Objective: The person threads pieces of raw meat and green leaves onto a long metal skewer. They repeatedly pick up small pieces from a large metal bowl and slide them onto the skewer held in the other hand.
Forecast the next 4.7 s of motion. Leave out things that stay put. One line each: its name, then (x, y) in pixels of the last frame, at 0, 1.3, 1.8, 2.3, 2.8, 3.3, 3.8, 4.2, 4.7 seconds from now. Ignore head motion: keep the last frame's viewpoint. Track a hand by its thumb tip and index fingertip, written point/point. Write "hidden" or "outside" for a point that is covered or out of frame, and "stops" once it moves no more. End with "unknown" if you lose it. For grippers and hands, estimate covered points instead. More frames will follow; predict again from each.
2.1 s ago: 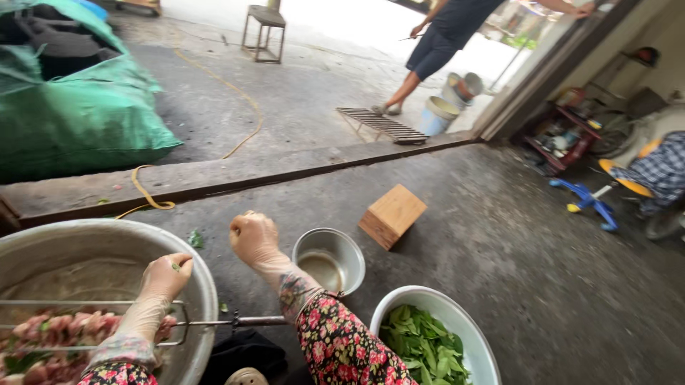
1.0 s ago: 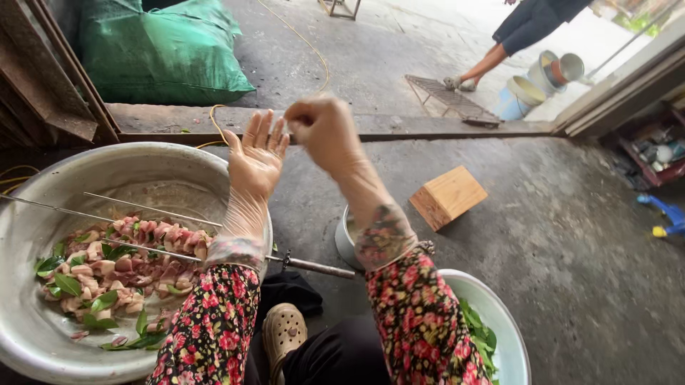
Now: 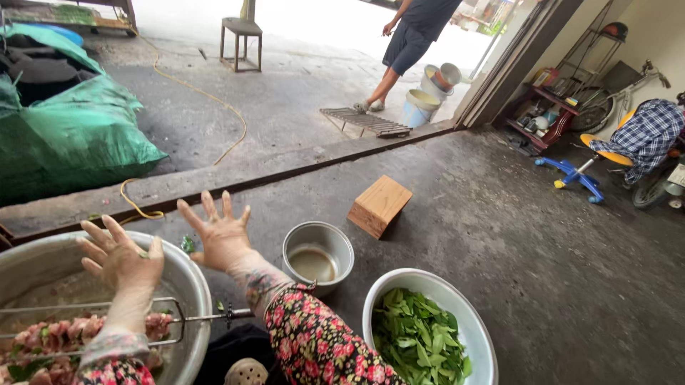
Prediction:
long metal pronged skewer: (86, 330) (86, 330) (86, 330) (86, 330) (86, 330) (86, 330) (86, 330) (129, 311) (125, 312)
left hand: (162, 236)/(100, 209) (232, 267)/(220, 271) (165, 292)/(153, 300) (180, 301)/(171, 312) (205, 288)/(198, 292) (197, 282)/(190, 282) (119, 297)/(111, 294) (32, 370)/(23, 370) (54, 358)/(56, 355)
right hand: (186, 265)/(179, 203) (208, 270)/(210, 251) (170, 293)/(188, 272) (165, 302)/(175, 292) (191, 290)/(194, 284) (195, 284)/(201, 277) (198, 281)/(191, 272) (220, 302)/(221, 295) (207, 314)/(209, 293)

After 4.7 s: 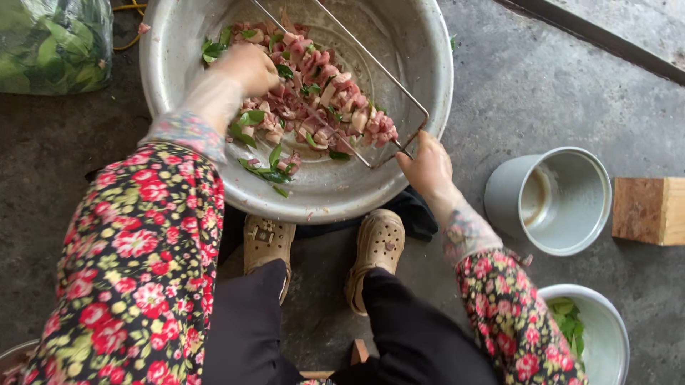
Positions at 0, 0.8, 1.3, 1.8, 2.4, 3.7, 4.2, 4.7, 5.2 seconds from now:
raw meat piece: hidden hidden (263, 119) (270, 129) (204, 44) (288, 65) hidden hidden hidden
left hand: (275, 82)/(277, 77) (282, 158)/(286, 154) (271, 134)/(271, 131) (273, 142)/(268, 140) (206, 43)/(207, 36) (285, 77)/(288, 55) (248, 107)/(246, 90) (246, 94)/(246, 86) (262, 81)/(256, 75)
right hand: (398, 156)/(417, 138) (392, 150)/(400, 148) (392, 148)/(400, 147) (391, 149)/(399, 147) (393, 148)/(396, 133) (398, 151)/(402, 143) (393, 149)/(397, 140) stops

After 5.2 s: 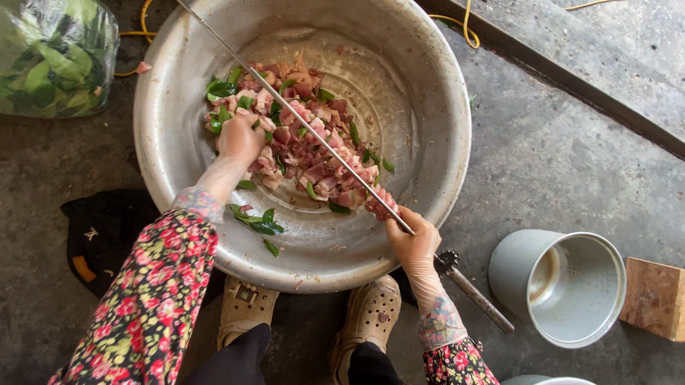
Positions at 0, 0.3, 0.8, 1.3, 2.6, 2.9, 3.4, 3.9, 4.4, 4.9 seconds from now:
long metal pronged skewer: (342, 166) (343, 166) (344, 166) (342, 161) (353, 174) (350, 177) (349, 173) (357, 163) stops
raw meat piece: hidden hidden hidden (233, 105) (125, 31) (119, 16) (280, 112) hidden hidden hidden
left hand: (265, 126)/(260, 118) (267, 133)/(269, 131) (270, 148)/(271, 144) (244, 112)/(246, 103) (124, 37)/(118, 34) (119, 21)/(116, 8) (267, 118)/(276, 100) (260, 157)/(256, 159) (242, 150)/(239, 150) (253, 149)/(254, 151)
right hand: (391, 217)/(395, 207) (391, 216)/(395, 206) (390, 216)/(396, 205) (392, 215)/(396, 204) (414, 227)/(418, 217) (413, 228)/(417, 217) (398, 221)/(403, 211) (399, 214)/(406, 208) (396, 215)/(403, 206) (394, 214)/(399, 207)

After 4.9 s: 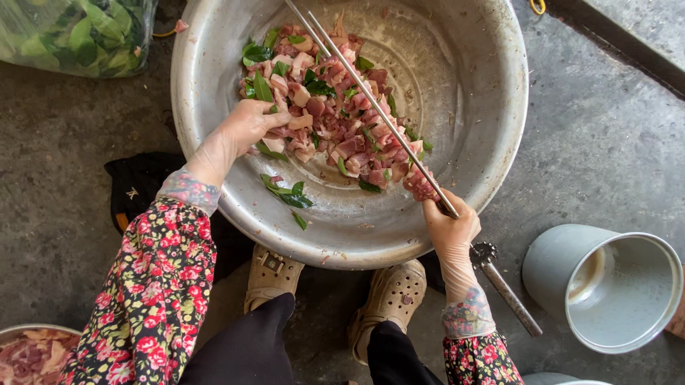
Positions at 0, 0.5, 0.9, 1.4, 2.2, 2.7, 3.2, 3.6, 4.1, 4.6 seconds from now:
long metal pronged skewer: (390, 137) (390, 135) (395, 153) (400, 158) (376, 171) (367, 174) (368, 167) (384, 153) (398, 165) (402, 170)
raw meat strip with fat: (296, 122) (297, 119) (243, 57) outside outside outside (192, 0) (274, 28) (206, 4) outside
left hand: (286, 118)/(286, 121) (293, 114)/(301, 113) (242, 63)/(251, 46) outside outside outside outside (266, 39)/(273, 30) outside outside
right hand: (428, 196)/(434, 189) (430, 196)/(438, 188) (447, 210)/(452, 200) (462, 217)/(468, 207) (439, 220)/(442, 219) (428, 229)/(434, 218) (422, 223)/(424, 217) (433, 216)/(436, 207) (461, 223)/(467, 213) (461, 224)/(464, 220)

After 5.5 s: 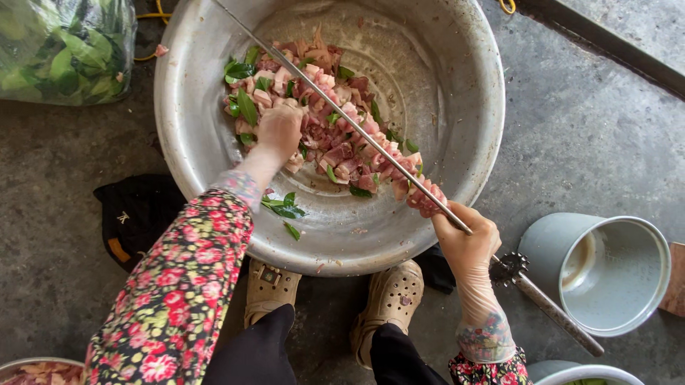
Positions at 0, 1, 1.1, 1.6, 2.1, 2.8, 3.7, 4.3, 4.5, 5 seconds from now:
long metal pronged skewer: (385, 155) (406, 173) (406, 174) (409, 181) (407, 179) (401, 172) (367, 151) (370, 138) (397, 127) (411, 110)
pile of raw meat pieces and leaves: (310, 115) (310, 115) (310, 115) (310, 115) (310, 115) (310, 115) (310, 115) (310, 115) (310, 115) (324, 119)
raw meat piece: hidden (211, 46) (198, 38) (178, 24) (189, 30) (275, 62) hidden hidden hidden hidden
left hand: (296, 114)/(303, 111) (200, 33)/(197, 28) (192, 24)/(189, 18) (180, 19)/(175, 13) (182, 21)/(181, 15) (275, 67)/(280, 45) (299, 43)/(308, 57) (364, 101)/(357, 115) (308, 86)/(290, 88) (308, 62)/(282, 45)
right hand: (437, 207)/(445, 204) (472, 228)/(477, 220) (472, 227)/(479, 219) (476, 233)/(483, 224) (475, 232)/(482, 223) (464, 224)/(471, 215) (409, 212)/(408, 209) (408, 202)/(410, 198) (437, 195)/(440, 189) (454, 178)/(457, 173)

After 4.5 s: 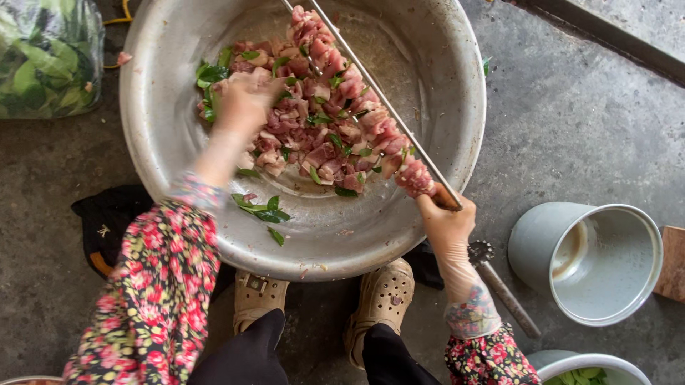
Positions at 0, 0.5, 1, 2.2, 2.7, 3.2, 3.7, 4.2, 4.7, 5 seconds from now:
long metal pronged skewer: (378, 123) (393, 105) (392, 94) (363, 126) (352, 131) (337, 149) (342, 142) (336, 147) (339, 142) (342, 141)
pile of raw meat pieces and leaves: (294, 123) (302, 115) (315, 137) (257, 151) (270, 160) stops
left hand: (284, 85)/(267, 88) (284, 60)/(257, 44) (366, 108)/(350, 99) (307, 230)/(303, 202) (265, 160)/(253, 151) (278, 147)/(264, 143) (244, 158)/(254, 140) (232, 86)/(236, 80) (258, 123)/(264, 93) (237, 96)/(239, 87)
right hand: (422, 191)/(425, 184) (439, 172)/(442, 166) (439, 156)/(442, 148) (410, 186)/(412, 180) (385, 184)/(400, 175) (380, 197)/(394, 185) (381, 182)/(387, 175) (386, 175)/(379, 183) (392, 169)/(388, 183) (394, 170)/(388, 178)

